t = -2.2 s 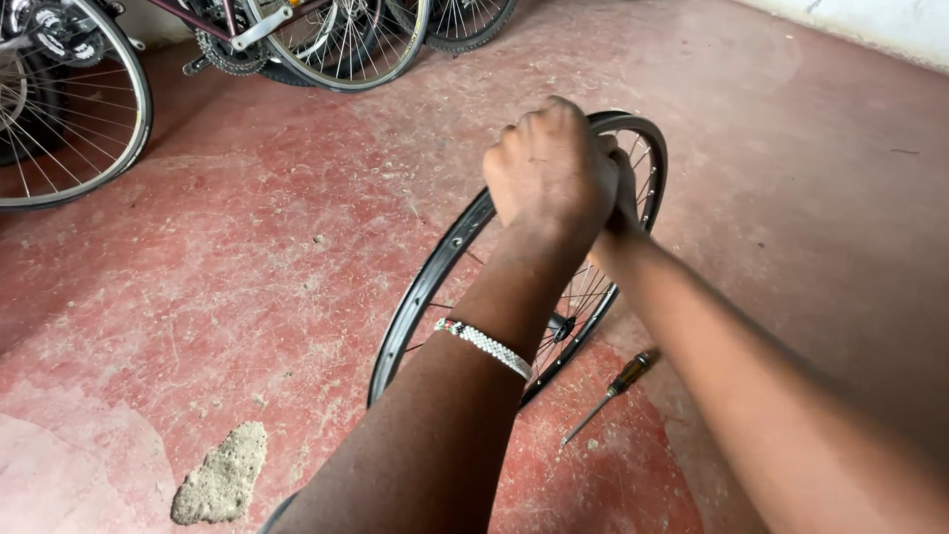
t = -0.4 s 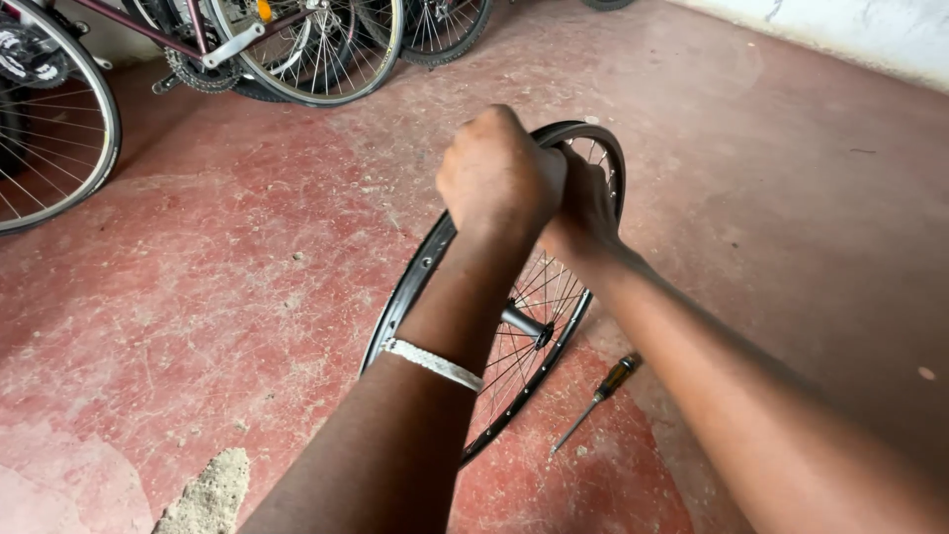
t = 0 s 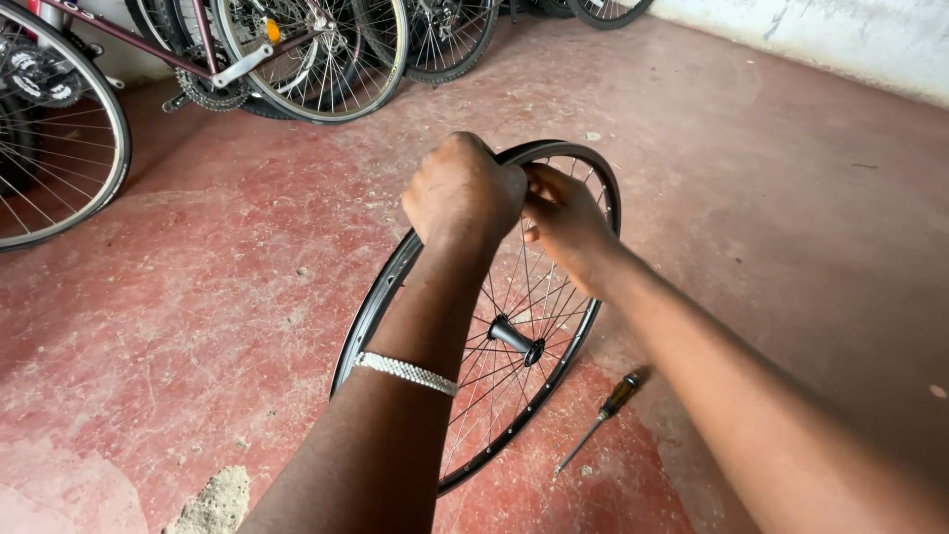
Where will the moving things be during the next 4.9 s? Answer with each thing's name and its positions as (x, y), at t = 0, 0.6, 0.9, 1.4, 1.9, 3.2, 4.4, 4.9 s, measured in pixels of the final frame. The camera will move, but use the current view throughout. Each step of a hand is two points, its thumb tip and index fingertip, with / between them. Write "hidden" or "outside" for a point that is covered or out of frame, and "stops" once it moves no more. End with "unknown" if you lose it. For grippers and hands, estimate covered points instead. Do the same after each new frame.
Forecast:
small round spoke wrench: hidden (520, 216) (559, 206) (557, 200) (553, 192) (534, 201) stops
left hand: (501, 179)/(490, 174) (480, 176)/(483, 172) (479, 176)/(478, 174) (485, 180)/(499, 175) (497, 189)/(509, 180) (522, 165)/(494, 185) (530, 164)/(505, 174) (557, 166)/(518, 171)
right hand: (509, 190)/(502, 185) (507, 227)/(506, 217) (563, 197)/(555, 197) (547, 194)/(540, 196) (551, 195)/(547, 187) (494, 225)/(495, 207) (497, 209)/(511, 199) (541, 181)/(550, 200)

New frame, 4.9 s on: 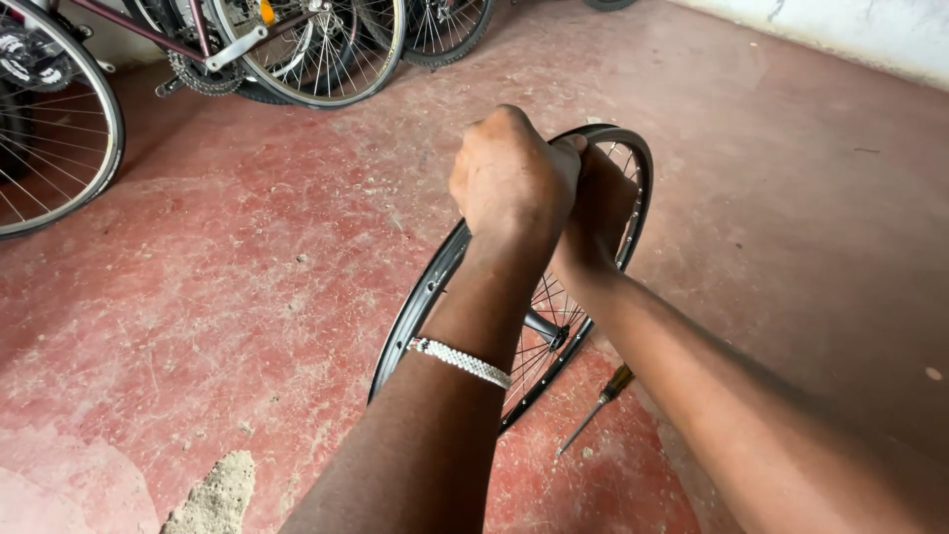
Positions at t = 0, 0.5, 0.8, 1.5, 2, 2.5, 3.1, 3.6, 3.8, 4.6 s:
black bicycle wheel without tire: (540, 326) (536, 319) (530, 314) (525, 319) (520, 321) (521, 321) (521, 318) (520, 317) (530, 326) (526, 315)
small round spoke wrench: (540, 179) (542, 182) (544, 184) (544, 176) (541, 172) (539, 173) (536, 169) (535, 165) (564, 161) (553, 165)
left hand: (568, 145)/(528, 151) (546, 147)/(521, 152) (527, 139)/(514, 150) (514, 139)/(498, 179) (524, 145)/(513, 171) (529, 139)/(514, 160) (522, 137)/(509, 165) (522, 144)/(516, 160) (539, 151)/(515, 164) (525, 147)/(521, 153)
right hand: (548, 162)/(558, 182) (544, 162)/(543, 175) (531, 165)/(534, 191) (542, 169)/(535, 174) (530, 157)/(525, 166) (548, 157)/(533, 154) (532, 156)/(536, 155) (530, 164)/(525, 161) (547, 149)/(549, 180) (554, 165)/(541, 169)

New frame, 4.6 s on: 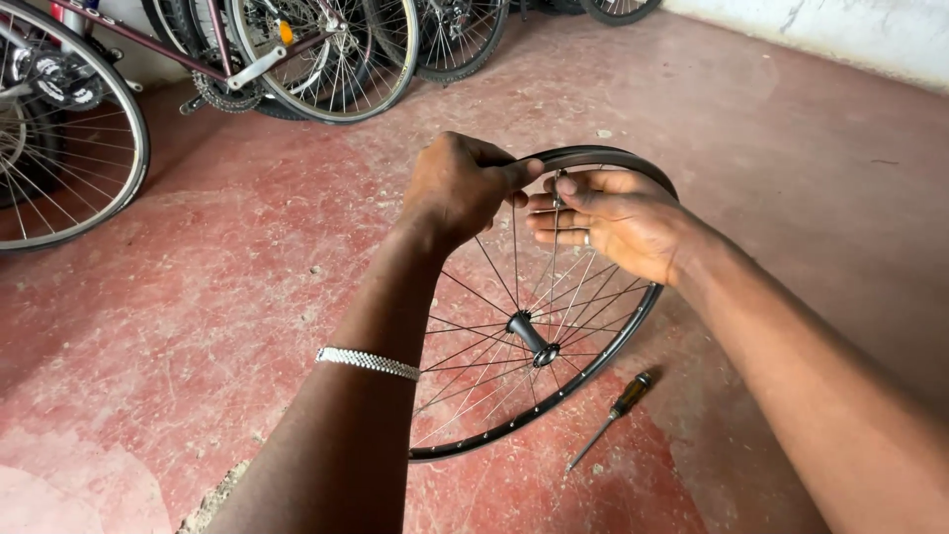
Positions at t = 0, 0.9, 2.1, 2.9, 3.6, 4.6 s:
black bicycle wheel without tire: (531, 337) (563, 338) (540, 339) (517, 338) (509, 342) (508, 341)
small round spoke wrench: (558, 188) hidden (602, 180) (579, 193) (560, 204) (539, 194)
left hand: (529, 172)/(526, 176) (611, 178)/(586, 186) (580, 165)/(555, 190) (527, 178)/(542, 159) (489, 189)/(481, 181) (497, 191)/(493, 179)
right hand: (558, 189)/(546, 192) (637, 161)/(642, 174) (590, 162)/(614, 189) (539, 196)/(537, 190) (559, 186)/(569, 187) (541, 187)/(542, 180)

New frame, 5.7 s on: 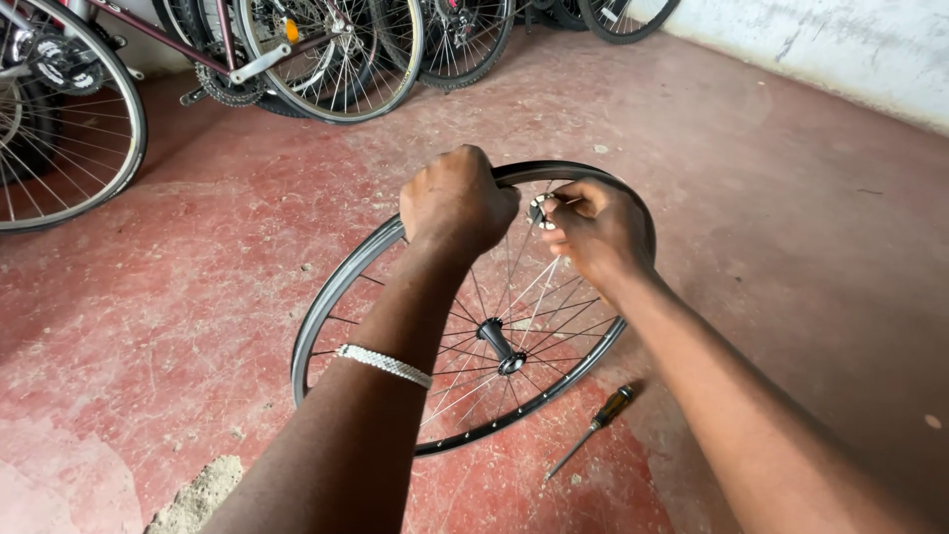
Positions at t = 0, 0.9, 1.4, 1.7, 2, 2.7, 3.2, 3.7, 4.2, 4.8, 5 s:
black bicycle wheel without tire: (500, 346) (493, 344) (509, 350) (518, 354) (511, 346) (504, 331) (504, 341) (515, 333) (533, 335) (512, 332) (508, 329)
small round spoke wrench: (543, 211) (545, 193) (572, 202) (573, 198) hidden hidden hidden hidden hidden hidden (526, 194)
left hand: (494, 195)/(487, 192) (484, 192)/(483, 192) (525, 202)/(515, 199) (530, 204)/(529, 201) (542, 195)/(531, 194) (509, 187)/(485, 180) (521, 202)/(513, 197) (543, 183)/(550, 168) (581, 189)/(566, 167) (517, 185)/(534, 150) (505, 178)/(521, 148)
right hand: (545, 202)/(550, 191) (521, 187)/(523, 185) (558, 197)/(578, 223) (575, 199)/(581, 220) (560, 195)/(560, 217) (517, 216)/(525, 195) (507, 226)/(508, 198) (563, 203)/(563, 212) (594, 183)/(610, 188) (545, 211)/(535, 210) (533, 183)/(537, 183)

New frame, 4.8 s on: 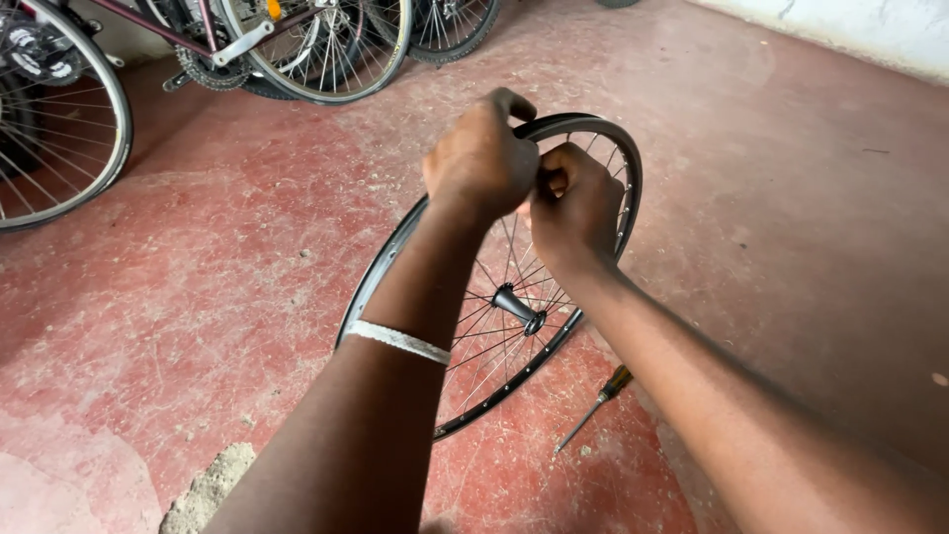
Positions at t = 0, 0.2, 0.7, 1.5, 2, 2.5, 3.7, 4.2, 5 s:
black bicycle wheel without tire: (516, 309) (512, 305) (511, 309) (509, 314) (506, 314) (506, 315) (514, 309) (509, 310) (539, 316)
small round spoke wrench: hidden (526, 165) (562, 160) (563, 170) (572, 169) (553, 177) (561, 155) (549, 159) (602, 154)
left hand: (516, 155)/(533, 118) (504, 147)/(519, 116) (516, 153)/(523, 132) (521, 162)/(537, 139) (509, 157)/(535, 136) (522, 157)/(528, 130) (513, 160)/(526, 147) (489, 150)/(517, 137) (569, 175)/(570, 160)
right hand: (546, 182)/(536, 181) (533, 153)/(538, 152) (558, 150)/(565, 153) (562, 168)/(564, 159) (570, 177)/(571, 163) (556, 168)/(551, 161) (544, 171)/(547, 169) (557, 175)/(542, 157) (593, 155)/(617, 166)

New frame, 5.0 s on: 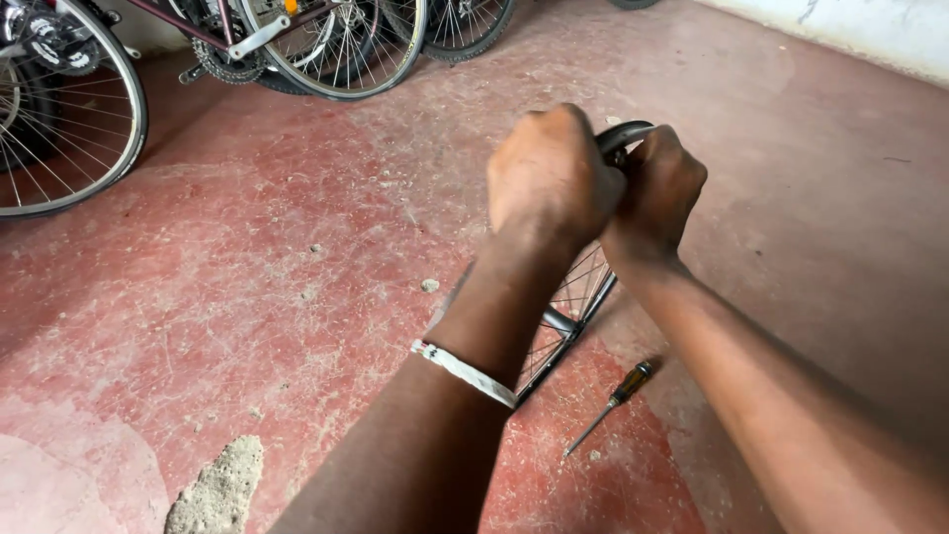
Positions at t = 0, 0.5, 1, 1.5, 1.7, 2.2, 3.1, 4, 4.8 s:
black bicycle wheel without tire: (556, 319) (553, 316) (537, 314) (533, 314) (544, 314) (557, 317) (545, 317) (579, 314) (575, 308)
small round spoke wrench: (621, 157) (603, 164) (583, 173) (584, 156) (600, 157) (628, 160) (600, 164) (651, 159) hidden
left hand: (591, 177)/(592, 162) (597, 175)/(597, 158) (547, 163)/(565, 136) (540, 172)/(554, 138) (562, 161)/(577, 153) (569, 173)/(608, 160) (532, 158)/(557, 163) (618, 183)/(623, 194) (608, 172)/(621, 158)
right hand: (612, 158)/(637, 170) (609, 162)/(601, 167) (584, 157)/(577, 152) (566, 174)/(558, 164) (581, 164)/(572, 154) (599, 153)/(594, 177) (598, 185)/(602, 187) (640, 159)/(653, 167) (604, 168)/(591, 170)

